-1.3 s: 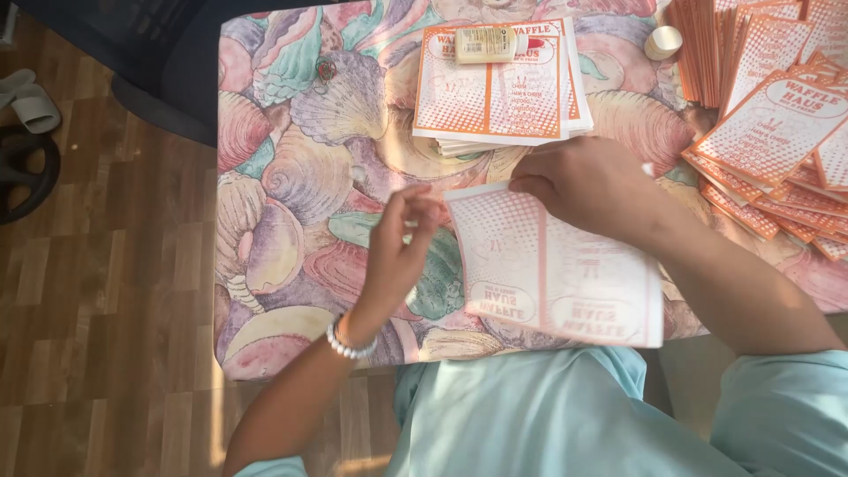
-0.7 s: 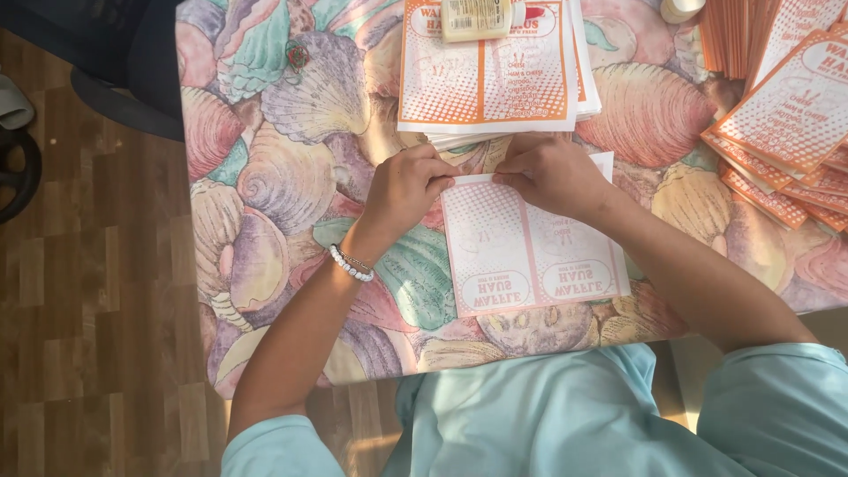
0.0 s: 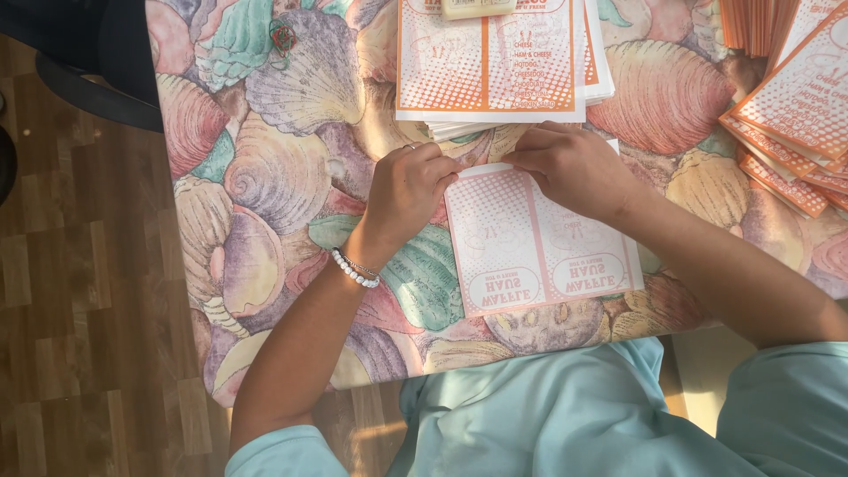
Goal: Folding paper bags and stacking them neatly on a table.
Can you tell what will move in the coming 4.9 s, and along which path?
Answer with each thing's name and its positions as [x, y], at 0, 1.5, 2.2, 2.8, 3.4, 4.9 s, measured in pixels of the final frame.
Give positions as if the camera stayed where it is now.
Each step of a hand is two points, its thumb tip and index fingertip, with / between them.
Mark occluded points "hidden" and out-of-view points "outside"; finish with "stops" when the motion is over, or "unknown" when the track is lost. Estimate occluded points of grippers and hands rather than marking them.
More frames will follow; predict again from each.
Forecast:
left hand: [456, 175]/[458, 175] [465, 172]/[453, 192] [470, 174]/[463, 181] [466, 209]/[482, 177] [471, 211]/[486, 174] [500, 197]/[528, 170]
right hand: [519, 166]/[512, 165] [524, 183]/[512, 174] [524, 183]/[498, 176] [527, 188]/[519, 183] [548, 184]/[537, 177] [569, 177]/[550, 173]

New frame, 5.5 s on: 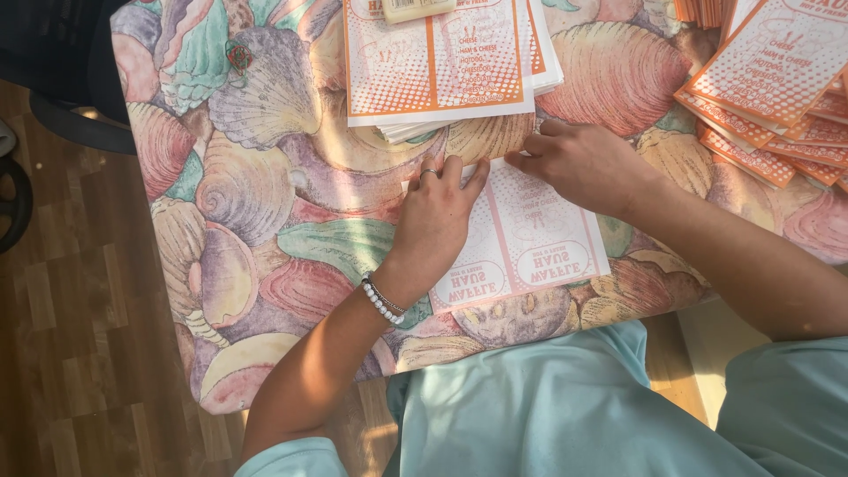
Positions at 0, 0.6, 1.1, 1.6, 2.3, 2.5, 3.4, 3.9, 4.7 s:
orange and white Waffle Haus paper bag sheet: [502, 227] [502, 227] [500, 228] [500, 232] [498, 233] [499, 233] [508, 240] [520, 141] [499, 212]
left hand: [455, 196]/[484, 164] [458, 200]/[490, 165] [461, 198]/[489, 165] [455, 201]/[484, 168] [419, 211]/[442, 182] [417, 213]/[441, 180] [515, 195]/[522, 169] [440, 173]/[443, 148] [450, 236]/[448, 228]
right hand: [536, 161]/[522, 163] [562, 152]/[543, 154] [562, 153]/[536, 154] [613, 145]/[605, 154] [507, 170]/[502, 172] [481, 180]/[480, 182] [626, 131]/[599, 112] [660, 65]/[627, 65] [391, 149]/[398, 155]

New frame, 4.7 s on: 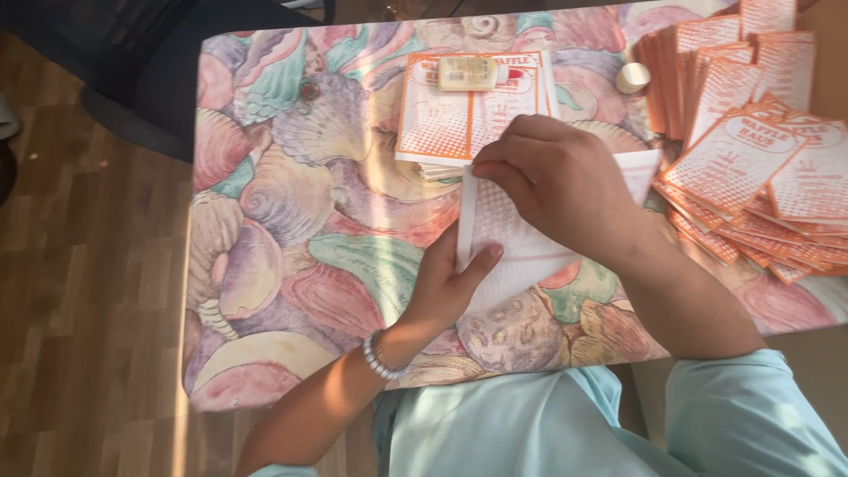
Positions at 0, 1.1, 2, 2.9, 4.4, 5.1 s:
orange and white Waffle Haus paper bag sheet: [546, 225] [505, 274] [506, 275] stops
left hand: [497, 245]/[491, 242] [445, 246]/[434, 219] [445, 245]/[437, 219] [443, 247]/[437, 212] [445, 234]/[443, 213] [471, 245]/[469, 213]
right hand: [482, 160]/[481, 167] [444, 208]/[442, 201] [460, 223]/[462, 224] [459, 223]/[453, 220] [535, 220]/[491, 211] [531, 217]/[508, 211]

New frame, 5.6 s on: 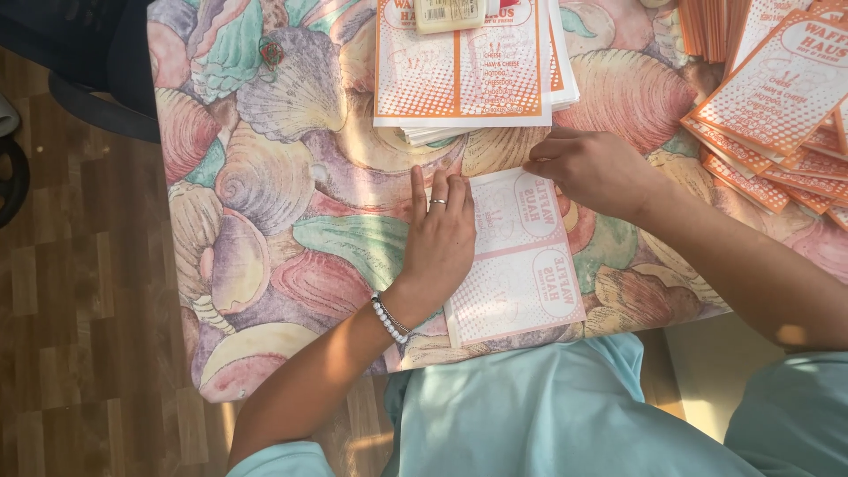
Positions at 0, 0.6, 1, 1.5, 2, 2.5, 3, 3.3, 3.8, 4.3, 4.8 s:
left hand: [461, 215]/[463, 185] [464, 216]/[472, 179] [464, 216]/[476, 180] [467, 213]/[480, 171] [464, 215]/[469, 176] [463, 214]/[468, 178] [464, 214]/[469, 179] [464, 213]/[475, 173] [466, 214]/[478, 174] [464, 216]/[475, 176] [446, 216]/[454, 187]
right hand: [545, 166]/[532, 170] [536, 179]/[517, 175] [541, 180]/[510, 174] [540, 177]/[526, 175] [535, 179]/[521, 174] [540, 181]/[509, 174] [542, 188]/[512, 182] [539, 182]/[511, 174] [539, 175]/[537, 175] [574, 170]/[581, 175] [545, 181]/[540, 184]

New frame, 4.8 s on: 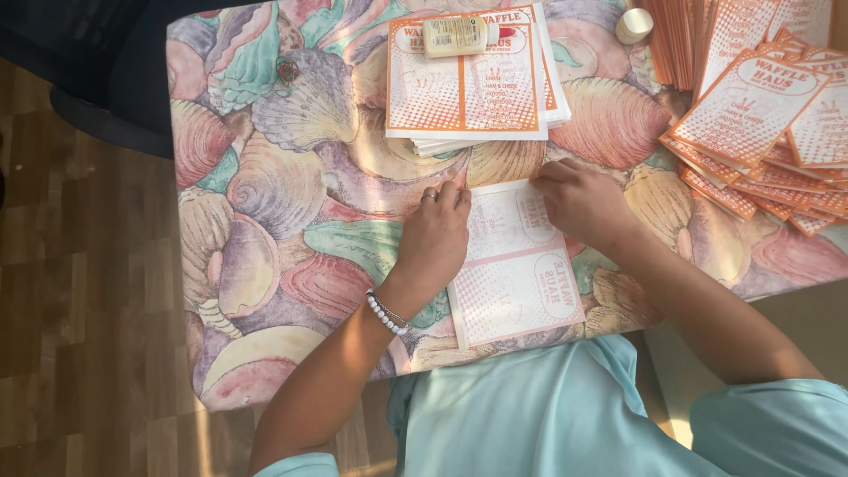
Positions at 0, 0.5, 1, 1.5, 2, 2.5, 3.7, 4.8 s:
orange and white Waffle Haus paper bag sheet: [509, 257] [508, 257] [517, 229] [542, 168] [529, 204] [507, 185] [525, 202] [482, 205]
left hand: [457, 221]/[464, 194] [470, 211]/[465, 194] [480, 189]/[471, 179] [463, 175]/[464, 162] [458, 166]/[458, 160] [454, 155]/[451, 151] [491, 186]/[489, 169] [455, 172]/[461, 174]
right hand: [548, 190]/[542, 193] [530, 190]/[526, 194] [546, 199]/[570, 106] [556, 160]/[565, 147] [566, 182]/[563, 167] [595, 193]/[579, 114] [524, 188]/[551, 159] [518, 227]/[523, 210]

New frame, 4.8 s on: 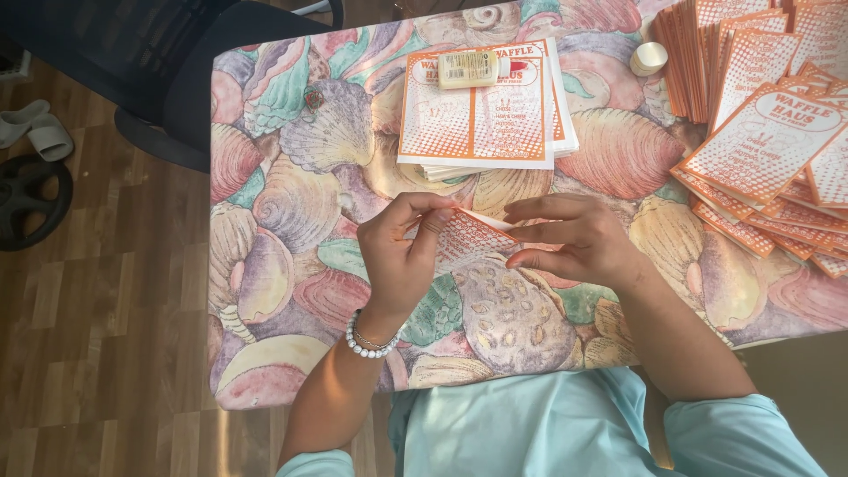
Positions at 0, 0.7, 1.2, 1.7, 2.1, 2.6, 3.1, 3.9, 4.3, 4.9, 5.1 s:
orange and white Waffle Haus paper bag sheet: [470, 236] [486, 219] [486, 229] [490, 230] [505, 248] [501, 209] [513, 199] [520, 237] stops
left hand: [443, 205]/[449, 207] [450, 206]/[450, 208] [444, 208]/[446, 208] [451, 203]/[449, 202] [466, 217]/[460, 203] [457, 197]/[450, 187] [468, 210]/[453, 206] [485, 273]/[491, 237] stops
right hand: [506, 258]/[512, 242] [523, 223]/[529, 212] [527, 230]/[537, 207] [539, 218]/[548, 214] [554, 196]/[564, 196] [468, 239]/[469, 222] [485, 220]/[495, 222] [518, 278]/[511, 276] [532, 273]/[523, 274] [595, 255]/[583, 260] [599, 256]/[587, 260]

